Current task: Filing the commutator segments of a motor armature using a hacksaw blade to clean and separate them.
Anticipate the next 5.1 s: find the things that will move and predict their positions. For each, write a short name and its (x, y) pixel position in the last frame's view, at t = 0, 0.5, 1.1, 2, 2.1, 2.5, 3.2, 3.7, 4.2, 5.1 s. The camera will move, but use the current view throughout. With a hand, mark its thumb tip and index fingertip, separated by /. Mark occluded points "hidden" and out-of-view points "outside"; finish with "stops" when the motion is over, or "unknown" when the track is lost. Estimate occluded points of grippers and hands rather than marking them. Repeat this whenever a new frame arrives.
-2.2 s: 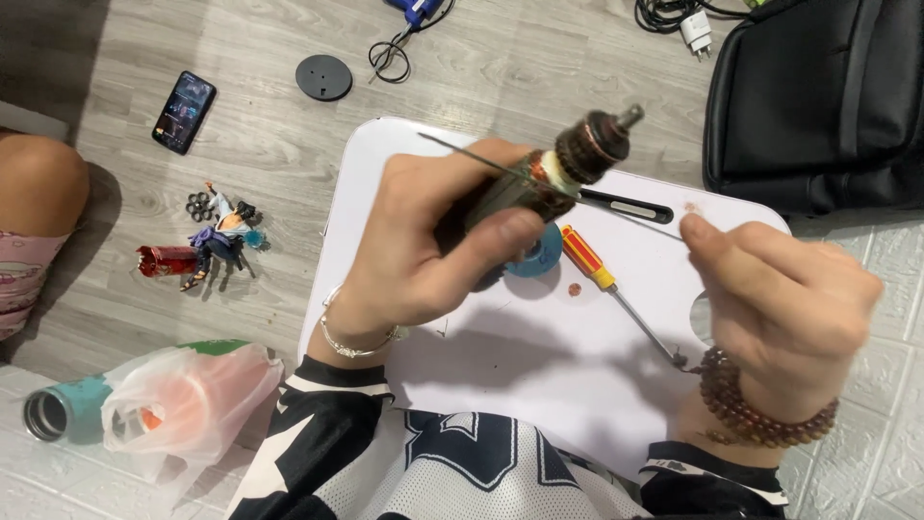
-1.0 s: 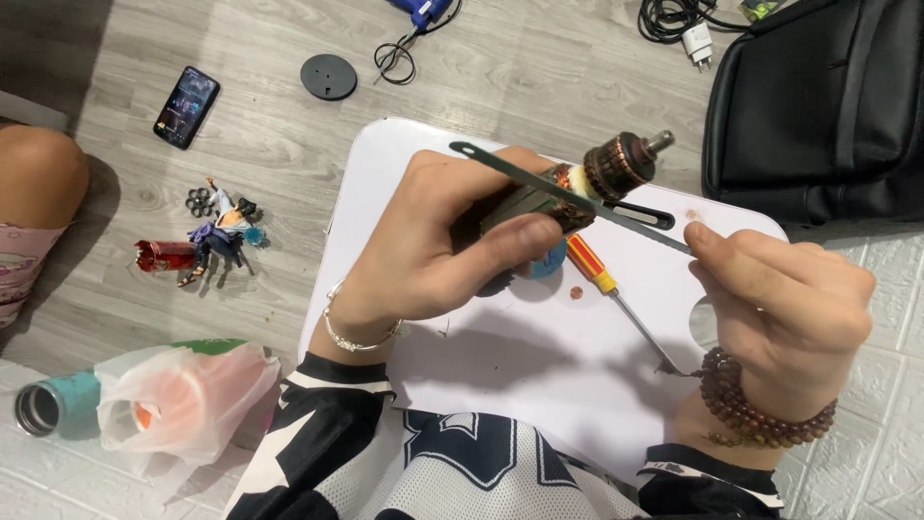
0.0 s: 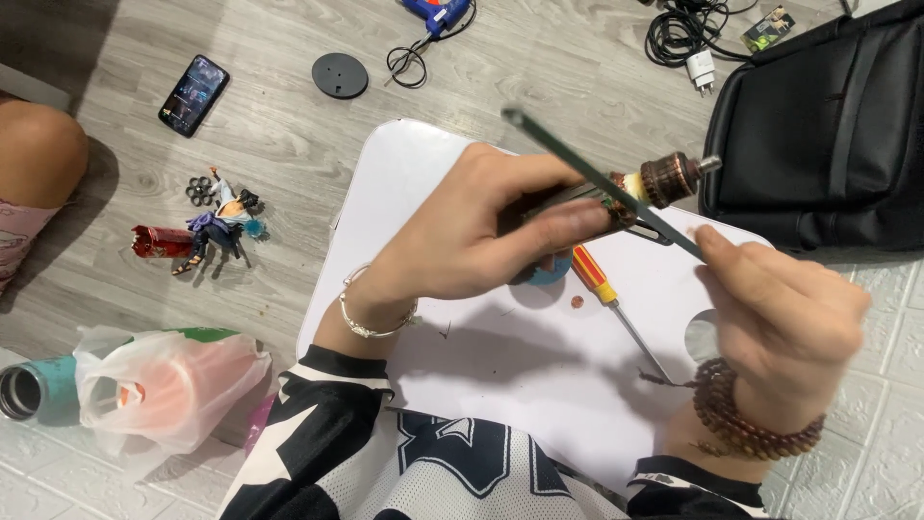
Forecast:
motor armature with copper windings: (592, 204) (594, 206) (601, 229) (594, 218) (608, 221) (608, 218) (583, 219) (587, 215) (588, 217) (601, 228)
green hacksaw blade: (612, 189) (613, 199) (604, 217) (621, 221) (609, 217) (603, 206) (615, 222) (615, 218) (604, 218) (612, 214)
left hand: (599, 226)/(620, 212) (588, 217)/(613, 214) (609, 236)/(626, 239) (584, 224)/(614, 223) (605, 227)/(624, 240) (609, 232)/(631, 232) (566, 213)/(588, 241) (572, 209)/(604, 224) (573, 209)/(598, 234) (587, 213)/(610, 238)
right hand: (694, 260)/(704, 234) (700, 257)/(711, 236) (700, 272)/(704, 246) (713, 278)/(726, 248) (700, 270)/(706, 241) (693, 264)/(701, 236) (716, 285)/(720, 249) (702, 275)/(714, 248) (700, 275)/(707, 245) (693, 263)/(704, 231)

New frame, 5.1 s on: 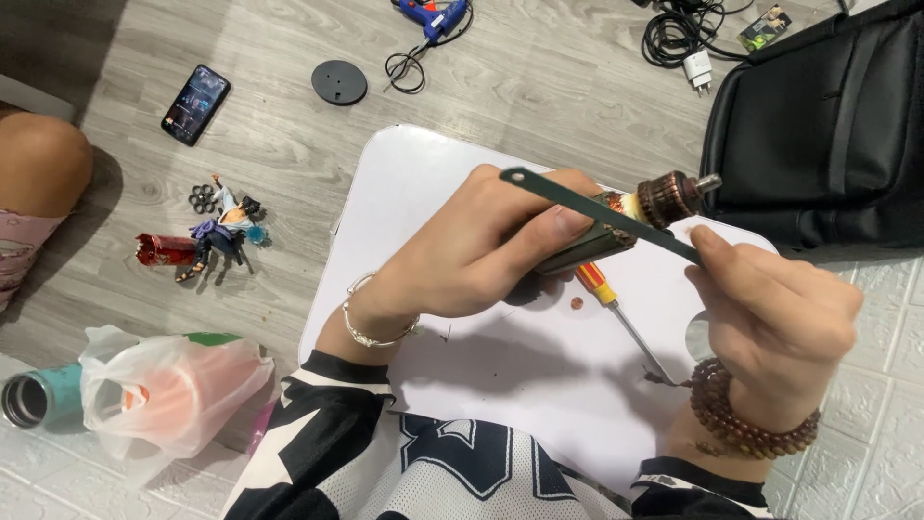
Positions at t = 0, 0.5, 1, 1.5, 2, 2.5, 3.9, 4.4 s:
motor armature with copper windings: (596, 231) (596, 232) (595, 227) (591, 218) (585, 192) (584, 206) (562, 192) (534, 181)
green hacksaw blade: (609, 217) (627, 221) (618, 218) (619, 208) (607, 172) (601, 189) (611, 197) (587, 194)
left hand: (581, 216)/(606, 240) (576, 221)/(612, 229) (571, 224)/(595, 231) (572, 212)/(598, 226) (580, 208)/(586, 217) (589, 245)/(599, 220) (565, 226)/(580, 199) (541, 208)/(557, 191)
right hand: (690, 264)/(700, 232) (711, 268)/(725, 252) (708, 268)/(717, 254) (703, 261)/(712, 247) (691, 243)/(696, 218) (694, 253)/(698, 229) (703, 250)/(706, 241) (686, 258)/(684, 239)

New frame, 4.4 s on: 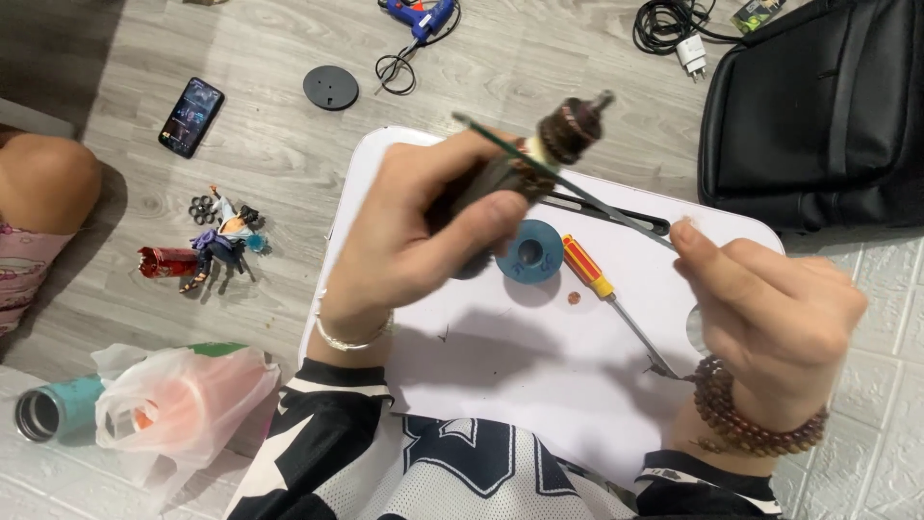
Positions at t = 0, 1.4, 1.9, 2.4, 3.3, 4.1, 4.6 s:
motor armature with copper windings: (510, 181) (546, 201) (553, 211) (549, 205) (544, 202) (562, 201) (550, 208)
green hacksaw blade: (575, 189) (584, 194) (595, 208) (584, 201) (586, 201) (582, 183) (581, 205)
left hand: (517, 208)/(534, 189) (551, 235)/(576, 201) (564, 242)/(578, 230) (551, 235)/(572, 209) (550, 230)/(573, 201) (573, 232)/(584, 215) (553, 236)/(580, 194)
right hand: (678, 249)/(674, 230) (686, 245)/(681, 230) (695, 268)/(698, 235) (694, 258)/(692, 231) (689, 257)/(689, 235) (674, 244)/(679, 221) (681, 249)/(683, 232)

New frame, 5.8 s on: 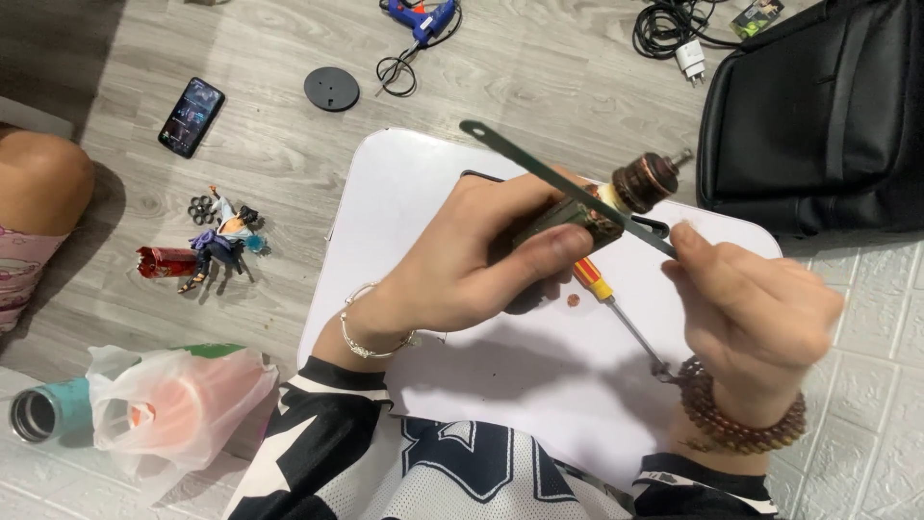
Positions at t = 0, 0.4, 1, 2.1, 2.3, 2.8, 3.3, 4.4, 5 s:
motor armature with copper windings: (580, 221) (575, 230) (576, 228) (550, 212) (538, 207) (581, 232) (581, 231) (581, 229) (574, 220)
green hacksaw blade: (577, 195) (583, 207) (575, 200) (591, 211) (591, 209) (575, 198) (576, 200) (600, 210) (604, 239)
left hand: (579, 248)/(592, 236) (584, 256)/(609, 233) (580, 255)/(607, 229) (546, 236)/(571, 223) (539, 229)/(568, 201) (593, 259)/(617, 232) (592, 261)/(616, 238) (594, 263)/(617, 218) (590, 271)/(616, 194)
right hand: (667, 246)/(674, 222) (674, 253)/(679, 236) (667, 249)/(669, 227) (687, 263)/(692, 239) (683, 260)/(689, 238) (666, 250)/(670, 227) (669, 248)/(670, 227) (690, 258)/(702, 221) (674, 269)/(696, 221)

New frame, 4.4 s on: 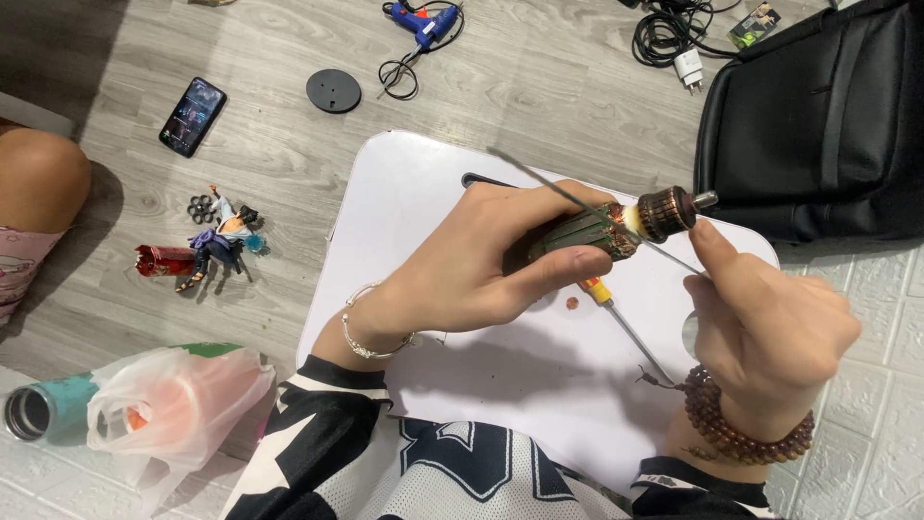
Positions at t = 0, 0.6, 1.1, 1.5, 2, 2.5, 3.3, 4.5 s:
motor armature with copper windings: (588, 234) (580, 225) (573, 234) (592, 248) (571, 211) (569, 191) (569, 197) (555, 199)
green hacksaw blade: (602, 217) (606, 245) (587, 265) (569, 274) (590, 223) (604, 191) (602, 197) (592, 204)
left hand: (601, 267)/(622, 224) (595, 276)/(623, 201) (586, 293)/(616, 214) (591, 300)/(634, 227) (589, 248)/(612, 192) (581, 224)/(594, 203) (581, 222)/(604, 193) (570, 229)/(593, 183)
right hand: (690, 265)/(703, 229) (675, 276)/(697, 229) (675, 278)/(695, 243) (657, 289)/(679, 278) (660, 264)/(668, 219) (663, 241)/(664, 203) (664, 246)/(660, 213) (663, 253)/(658, 221)

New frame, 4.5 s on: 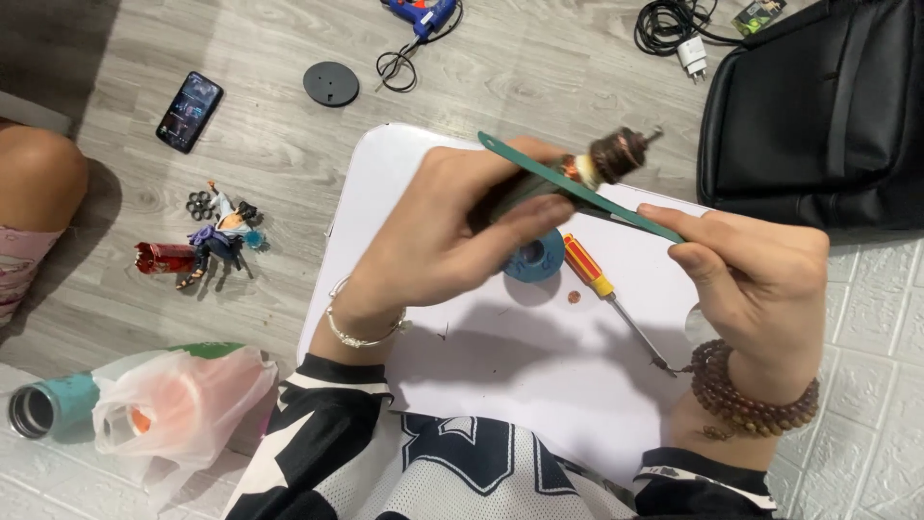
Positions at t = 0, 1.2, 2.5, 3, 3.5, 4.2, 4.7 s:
motor armature with copper windings: (546, 188) (534, 187) (539, 193) (569, 218) (569, 222) (586, 232) (569, 227)
green hacksaw blade: (586, 194) (585, 202) (606, 208) (589, 218) (581, 222) (584, 233) (582, 231)
left hand: (561, 217)/(584, 170) (547, 220)/(569, 179) (556, 221)/(575, 185) (584, 247)/(594, 215) (594, 253)/(609, 222) (603, 262)/(623, 234) (589, 250)/(612, 222)
right hand: (658, 241)/(653, 210) (661, 250)/(658, 218) (684, 247)/(682, 213) (665, 259)/(659, 222) (661, 256)/(661, 227) (659, 267)/(660, 247) (663, 269)/(655, 235)

